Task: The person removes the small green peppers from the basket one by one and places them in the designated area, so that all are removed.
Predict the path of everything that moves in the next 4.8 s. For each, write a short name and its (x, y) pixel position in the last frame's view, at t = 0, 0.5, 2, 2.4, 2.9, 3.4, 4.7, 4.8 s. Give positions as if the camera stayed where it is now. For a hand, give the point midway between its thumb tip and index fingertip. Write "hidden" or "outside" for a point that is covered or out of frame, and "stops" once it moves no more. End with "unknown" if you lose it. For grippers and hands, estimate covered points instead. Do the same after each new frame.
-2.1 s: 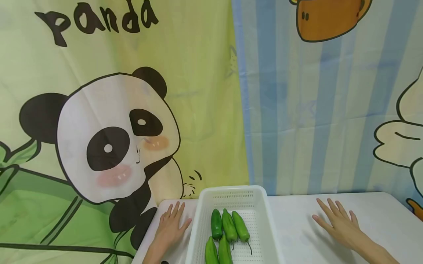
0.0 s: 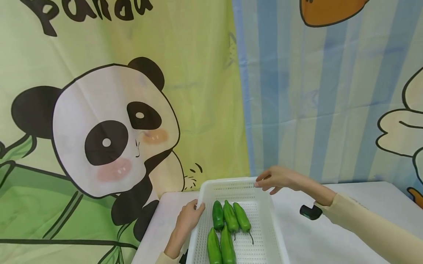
light green pepper: (242, 218) (242, 218) (244, 218) (242, 214) (238, 205) (241, 201) (293, 200) (297, 205)
right hand: (254, 185) (238, 201) (235, 208) (232, 204) (232, 197) (235, 192) (288, 193) (292, 196)

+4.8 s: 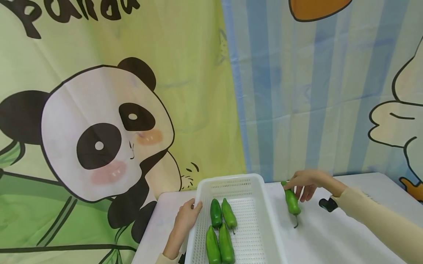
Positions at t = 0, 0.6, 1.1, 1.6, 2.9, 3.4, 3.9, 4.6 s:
light green pepper: (291, 200) (295, 208) (294, 208) (289, 205) stops
right hand: (287, 192) (292, 199) (288, 200) (287, 194) (264, 169) (247, 172) (230, 191) (225, 202)

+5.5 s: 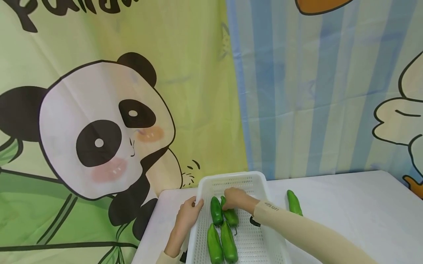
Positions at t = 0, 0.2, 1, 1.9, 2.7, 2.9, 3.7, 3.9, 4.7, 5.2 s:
light green pepper: (230, 213) (230, 213) (234, 210) (238, 202) (244, 195) (249, 195) (277, 196) (291, 196) (312, 207) (309, 205)
right hand: (225, 207) (224, 206) (226, 204) (234, 194) (241, 185) (245, 185) (272, 183) (284, 184) (307, 196) (305, 197)

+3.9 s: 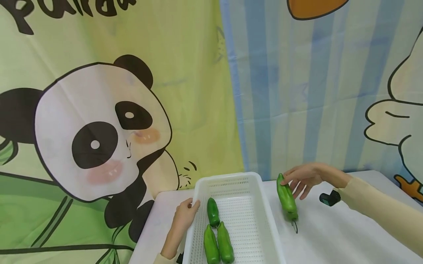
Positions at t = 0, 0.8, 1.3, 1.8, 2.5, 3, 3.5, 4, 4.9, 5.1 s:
light green pepper: (286, 195) (306, 206) (303, 204) (303, 204) (304, 204) (298, 202) stops
right hand: (279, 184) (302, 196) (300, 197) (300, 196) (301, 193) (298, 180) (284, 167) (268, 166) (239, 184) (236, 187)

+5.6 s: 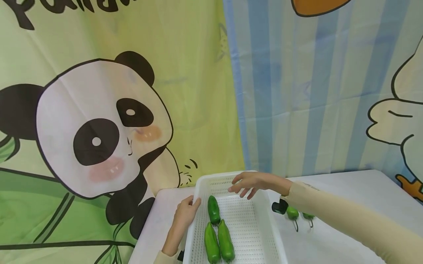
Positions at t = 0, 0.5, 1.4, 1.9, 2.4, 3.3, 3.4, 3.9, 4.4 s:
dark green pepper: (213, 210) (213, 210) (213, 210) (214, 209) (213, 208) (215, 201) (215, 199) (218, 195) (223, 192)
right hand: (229, 188) (222, 196) (213, 206) (211, 206) (211, 206) (213, 198) (213, 197) (217, 189) (221, 188)

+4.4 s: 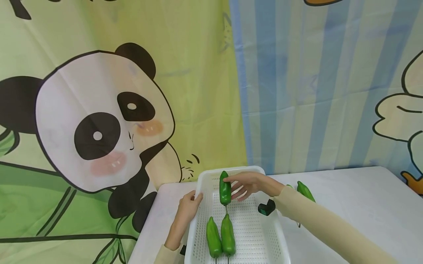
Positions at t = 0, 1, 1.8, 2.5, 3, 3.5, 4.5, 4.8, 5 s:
dark green pepper: (225, 188) (246, 176) (279, 172) (309, 179) (320, 188) (320, 196) stops
right hand: (224, 184) (246, 171) (279, 167) (307, 174) (318, 182) (317, 191) (320, 190) (312, 178) (306, 177)

